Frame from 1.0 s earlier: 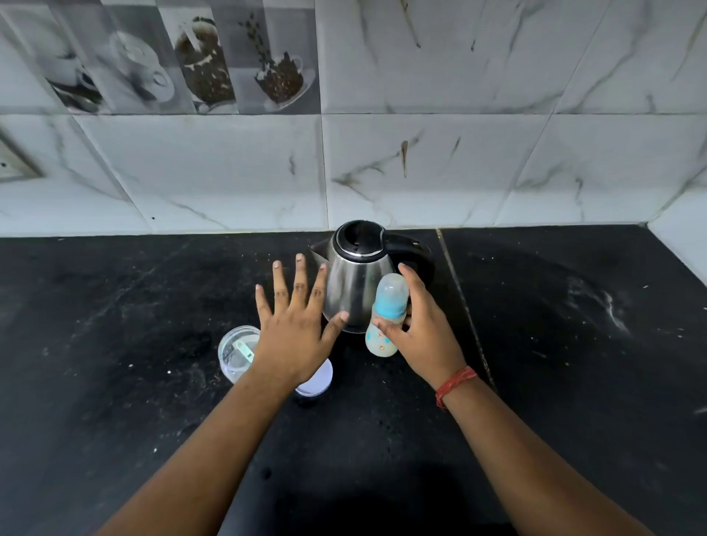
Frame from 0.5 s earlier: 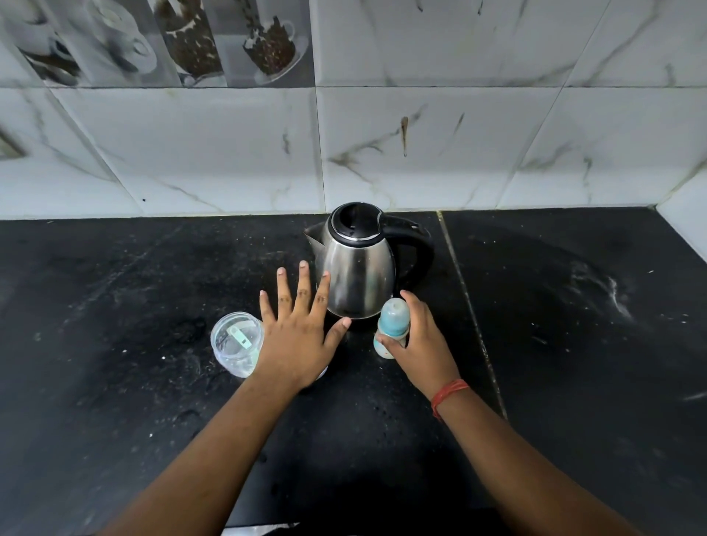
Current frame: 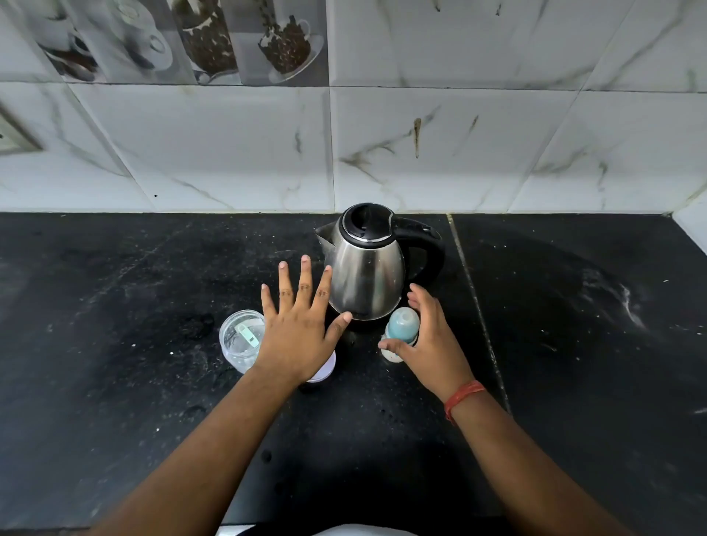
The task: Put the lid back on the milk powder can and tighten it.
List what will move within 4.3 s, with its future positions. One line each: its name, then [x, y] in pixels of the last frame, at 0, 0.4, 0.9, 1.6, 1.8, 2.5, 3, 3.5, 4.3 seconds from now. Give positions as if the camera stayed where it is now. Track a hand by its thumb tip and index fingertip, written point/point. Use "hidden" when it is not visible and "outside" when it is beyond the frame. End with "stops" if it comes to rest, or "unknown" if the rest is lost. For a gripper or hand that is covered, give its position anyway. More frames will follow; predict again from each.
clear milk powder jar: [242, 340] [242, 340] [242, 340] [247, 339] [254, 336] [305, 322] [311, 331] [301, 332] [306, 316]
round lavender jar lid: [324, 366] [324, 366] [303, 358] [303, 350] [307, 342] [324, 298] [332, 310] [323, 311] [314, 281]
left hand: [346, 312]/[324, 267] [294, 306]/[269, 262] [241, 341]/[207, 287] [268, 364]/[245, 311] [277, 361]/[251, 314] [337, 344]/[308, 284] [339, 355]/[317, 284] [335, 356]/[308, 284] [338, 331]/[308, 275]
right hand: [379, 344]/[409, 287] [319, 319]/[338, 281] [290, 375]/[299, 329] [292, 364]/[293, 322] [293, 357]/[297, 315] [315, 330]/[338, 299] [324, 340]/[313, 271] [323, 345]/[304, 272] [290, 290]/[320, 259]

